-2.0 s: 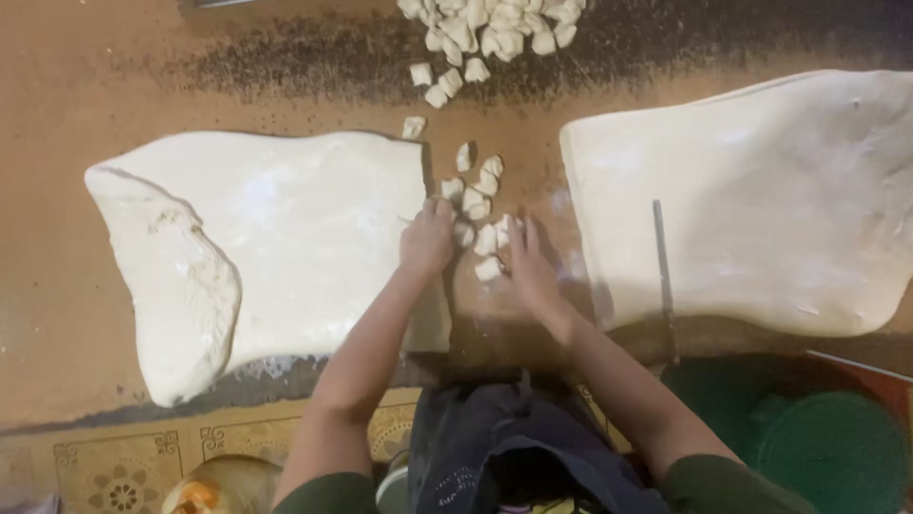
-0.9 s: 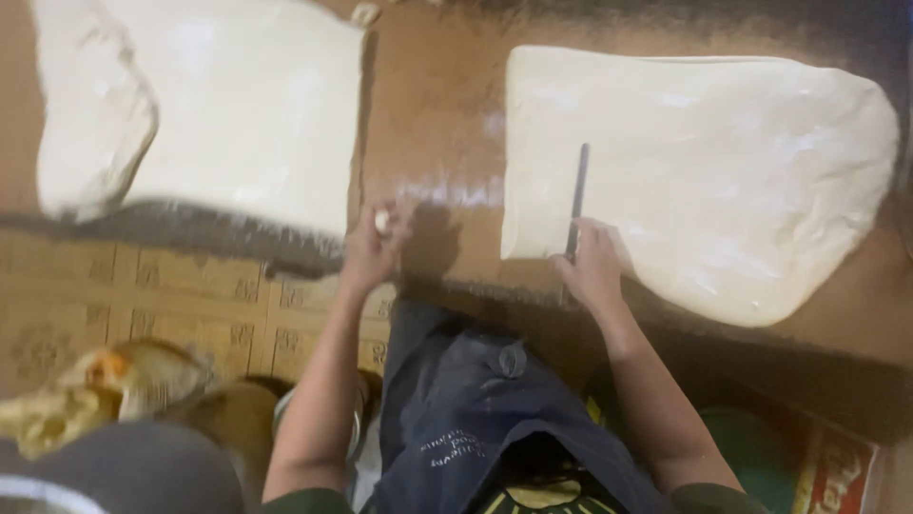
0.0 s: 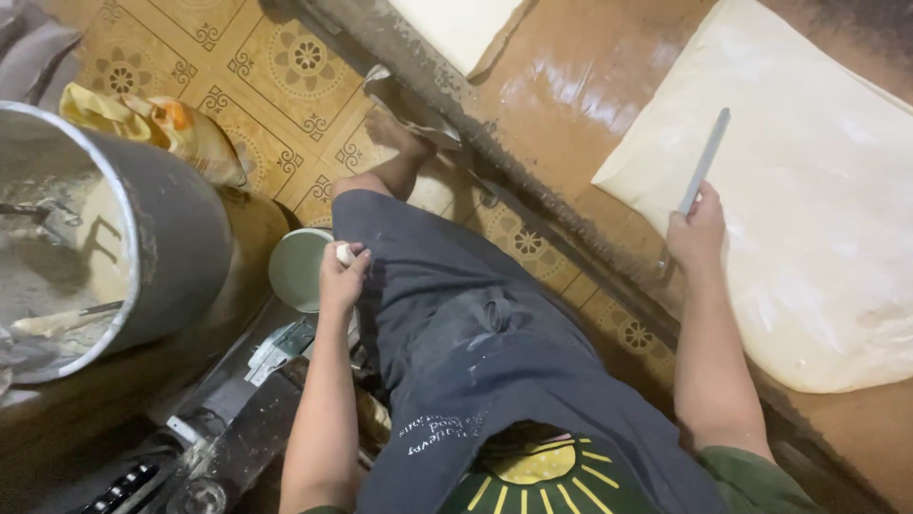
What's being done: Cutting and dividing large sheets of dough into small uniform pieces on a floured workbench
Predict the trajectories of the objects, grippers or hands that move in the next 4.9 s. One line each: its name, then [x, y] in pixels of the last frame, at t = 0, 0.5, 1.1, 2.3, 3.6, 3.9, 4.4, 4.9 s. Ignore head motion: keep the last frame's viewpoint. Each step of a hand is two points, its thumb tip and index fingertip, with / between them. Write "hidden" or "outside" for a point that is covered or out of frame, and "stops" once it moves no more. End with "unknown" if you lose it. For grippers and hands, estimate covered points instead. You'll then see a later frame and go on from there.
long thin metal knife: [695, 190] [688, 187] [689, 183] [702, 166] [698, 97] [609, 279] [766, 60] [700, 149]
small dough lump: [345, 254] [337, 246] [344, 245] [377, 215] [517, 154] [501, 155] [488, 133] [490, 135]
left hand: [368, 253]/[355, 248] [359, 241]/[348, 240] [364, 242]/[357, 241] [397, 219]/[387, 214] [526, 167]/[523, 159] [509, 178]/[506, 158] [493, 166]/[492, 144] [490, 163]/[491, 143]
right hand: [676, 215]/[696, 180] [671, 213]/[690, 177] [676, 212]/[686, 175] [693, 202]/[699, 195] [658, 144]/[690, 112] [582, 294]/[596, 257] [718, 117]/[758, 77] [654, 198]/[685, 155]

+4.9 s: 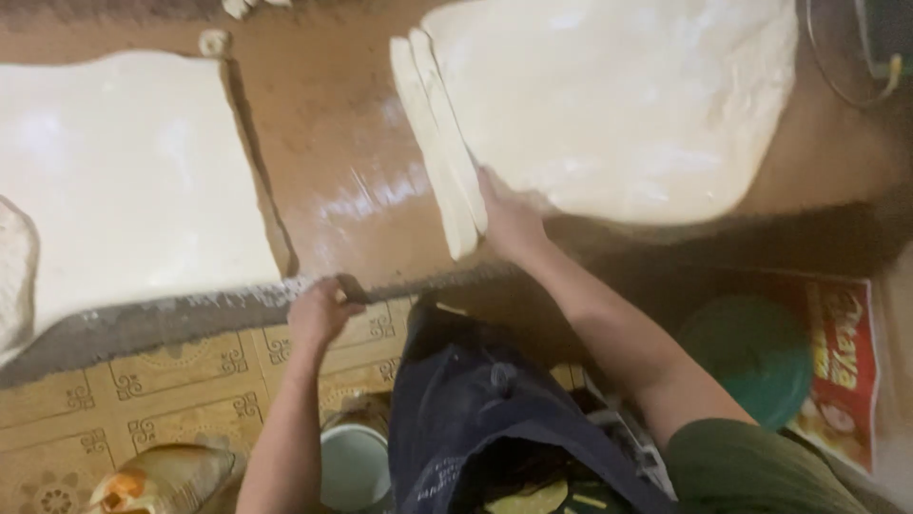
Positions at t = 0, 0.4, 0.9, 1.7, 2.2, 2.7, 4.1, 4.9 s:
long thin metal knife: [478, 174] [540, 285] [445, 30] [491, 68] [515, 178] [532, 125] [584, 131] [584, 131]
long dough strip: [432, 150] [432, 150] [432, 150] [432, 150] [432, 150] [432, 150] [432, 150] [409, 186]
left hand: [363, 312]/[348, 298] [370, 312]/[353, 295] [364, 302]/[346, 294] [365, 303]/[353, 297] [362, 310]/[343, 294] [366, 309]/[349, 292] [434, 217]/[445, 191] [354, 236]/[359, 214]
right hand: [492, 220]/[475, 170] [558, 327]/[547, 286] [468, 75]/[447, 20] [511, 116]/[491, 56] [536, 227]/[513, 172] [543, 165]/[538, 119] [398, 200]/[417, 216] [450, 143]/[452, 124]

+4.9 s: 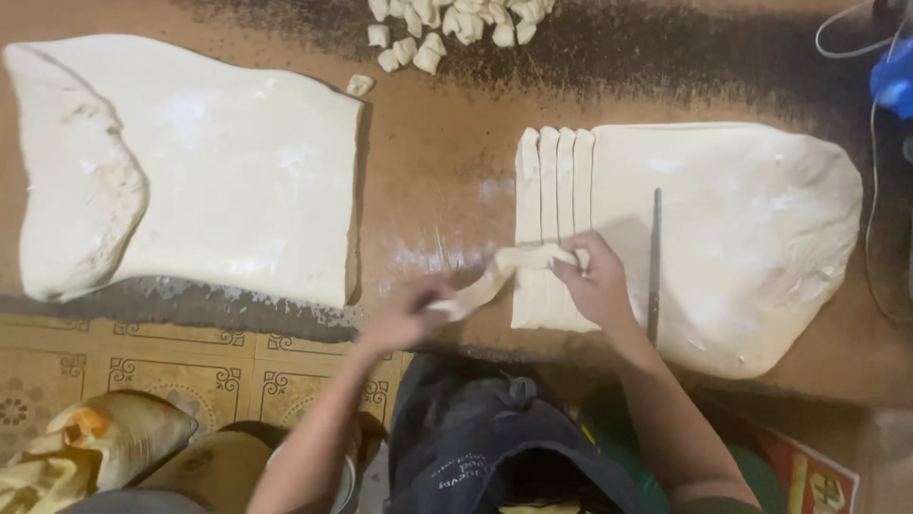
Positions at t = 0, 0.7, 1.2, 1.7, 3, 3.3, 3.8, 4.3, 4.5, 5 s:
long dough strip: [496, 274] [453, 339] [409, 315] [406, 318] [402, 297] stops
left hand: [449, 315]/[459, 297] [497, 324]/[494, 289] [460, 311]/[480, 294] [438, 304]/[449, 251] [444, 275]/[453, 257] [476, 311]/[478, 293] [458, 310]/[469, 303] [445, 288]/[455, 265] [475, 305]/[481, 295] [462, 321]/[463, 316]
right hand: [553, 262]/[561, 248] [496, 364]/[471, 325] [436, 323]/[450, 298] [425, 316]/[447, 314] [433, 290]/[427, 264] [476, 228]/[496, 224] [452, 262]/[473, 259] [439, 280]/[459, 270] [490, 244]/[492, 247] [447, 260]/[464, 250]

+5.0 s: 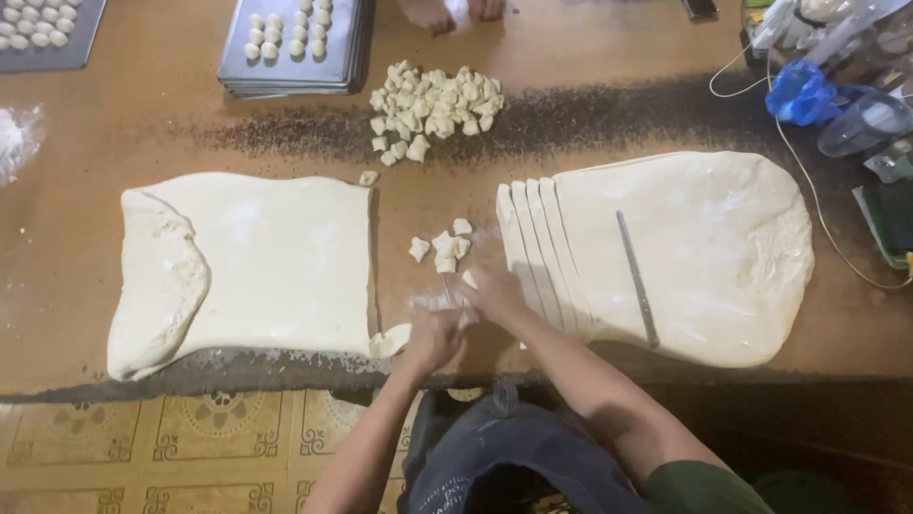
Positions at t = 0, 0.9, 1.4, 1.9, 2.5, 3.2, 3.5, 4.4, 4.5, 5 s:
long dough strip: [424, 328] [410, 337] [408, 324] [417, 335] [419, 326] [425, 322] [428, 298] [457, 348] [437, 312] [493, 337]
left hand: [471, 336]/[472, 333] [435, 327]/[429, 265] [432, 322]/[435, 279] [454, 330]/[449, 351] [461, 333]/[455, 331] [463, 325]/[459, 311] [434, 301]/[444, 278] [473, 336]/[470, 345] [456, 323]/[449, 287] [514, 332]/[518, 337]
right hand: [452, 289]/[466, 283] [429, 333]/[428, 320] [445, 304]/[447, 270] [465, 291]/[475, 275] [455, 305]/[462, 285] [475, 303]/[469, 267] [432, 301]/[423, 287] [457, 287]/[475, 275] [455, 309]/[458, 267] [479, 281]/[490, 274]

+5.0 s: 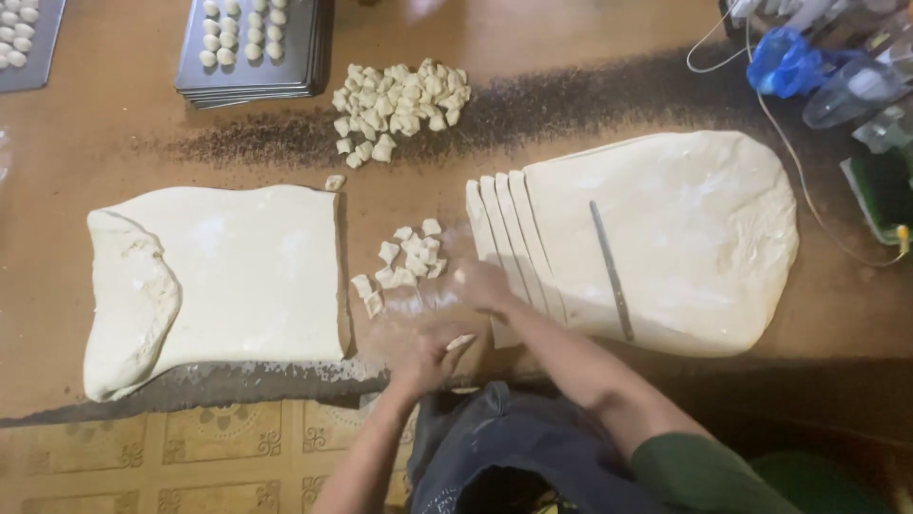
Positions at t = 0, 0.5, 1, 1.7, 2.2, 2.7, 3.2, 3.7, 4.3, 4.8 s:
long dough strip: [454, 344] [440, 318] [415, 300] hidden hidden hidden hidden hidden hidden hidden
long dough strip: [486, 256] [486, 256] [486, 256] [486, 256] [486, 256] [486, 256] [488, 269] [483, 292] [390, 330] [395, 319]
handful of dough pieces: [405, 263] [405, 263] [405, 263] [398, 202] hidden hidden hidden hidden hidden hidden
left hand: [475, 337]/[480, 342] [473, 312]/[464, 327] [418, 307]/[422, 289] [390, 208]/[378, 194] [394, 261]/[399, 243] [469, 277]/[473, 278] [476, 344]/[465, 327] [482, 345]/[485, 342] [434, 348]/[445, 306] [440, 308]/[429, 284]
right hand: [443, 284]/[457, 276] [440, 297]/[442, 288] [406, 308]/[406, 290] [406, 221]/[408, 182] [376, 257]/[377, 232] [421, 224]/[434, 213] [460, 190]/[471, 181] [472, 258]/[497, 249] [387, 303]/[409, 315] [415, 299]/[417, 285]

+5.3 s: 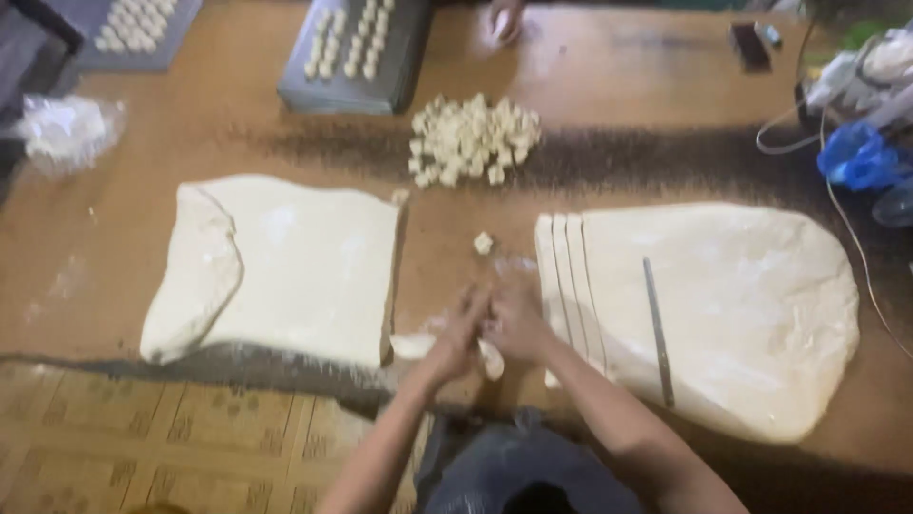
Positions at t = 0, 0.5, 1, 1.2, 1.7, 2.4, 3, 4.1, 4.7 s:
long dough strip: [449, 347] [447, 351] [452, 350] [443, 345] [444, 351] [435, 338] [431, 345] [437, 356] [463, 358]
left hand: [484, 339]/[487, 292] [495, 344]/[499, 341] [502, 350]/[506, 351] [472, 330]/[481, 287] [499, 346]/[508, 340] [478, 337]/[478, 287] [471, 344]/[473, 292] [486, 359]/[498, 353] [480, 368]/[488, 357]
right hand: [477, 325]/[481, 317] [505, 348]/[499, 298] [496, 306]/[517, 312] [486, 319]/[492, 284] [495, 318]/[519, 309] [478, 322]/[492, 286] [474, 328]/[484, 289] [479, 311]/[491, 302] [480, 312]/[492, 314]

